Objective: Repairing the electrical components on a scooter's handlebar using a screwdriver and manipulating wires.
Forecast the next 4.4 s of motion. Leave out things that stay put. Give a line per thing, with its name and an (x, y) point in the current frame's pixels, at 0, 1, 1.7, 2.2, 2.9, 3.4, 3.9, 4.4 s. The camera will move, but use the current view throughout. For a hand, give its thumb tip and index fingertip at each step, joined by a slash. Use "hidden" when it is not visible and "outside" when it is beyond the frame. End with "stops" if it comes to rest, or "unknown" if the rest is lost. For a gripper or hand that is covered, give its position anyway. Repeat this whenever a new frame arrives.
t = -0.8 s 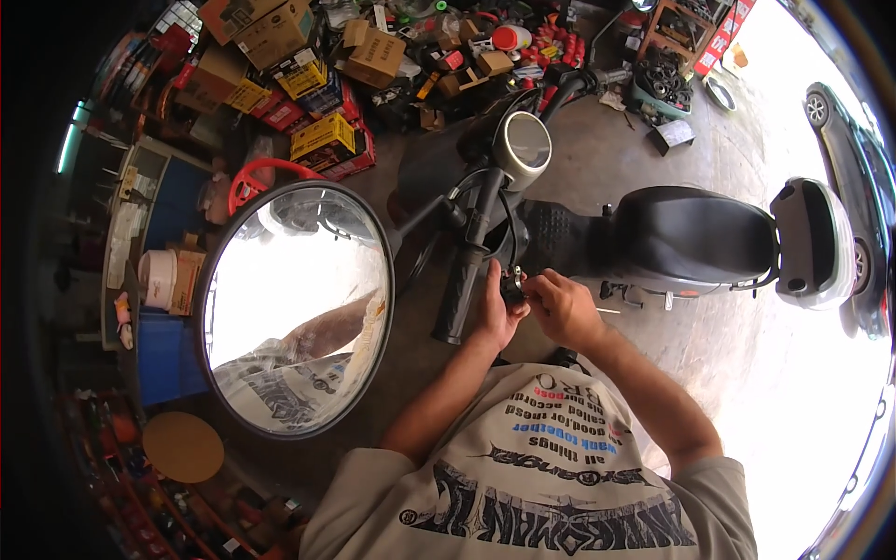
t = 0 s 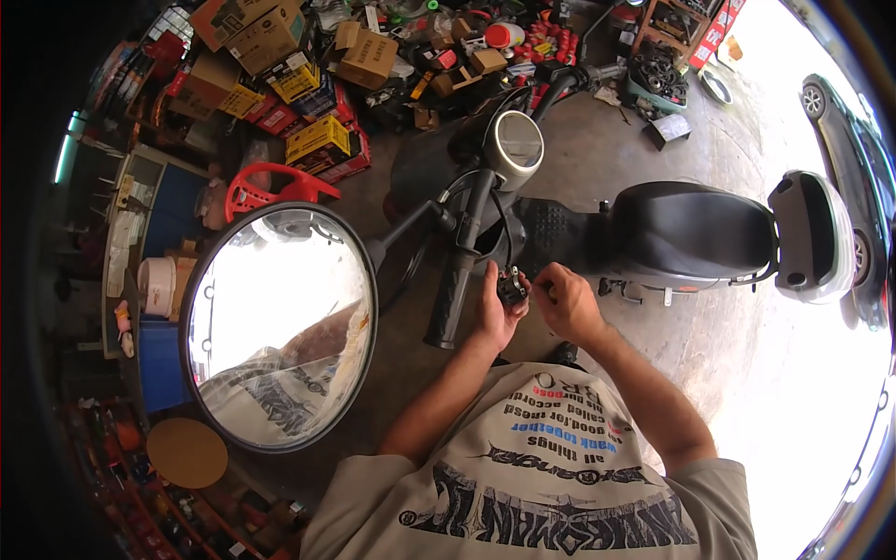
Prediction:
screwdriver: hidden hidden hidden hidden hidden (583, 311) (585, 298) (586, 283)
right hand: (541, 289)/(545, 285) (537, 294)/(534, 285) (543, 281)/(540, 274) (530, 283)/(528, 277) (529, 288)/(528, 283) stops

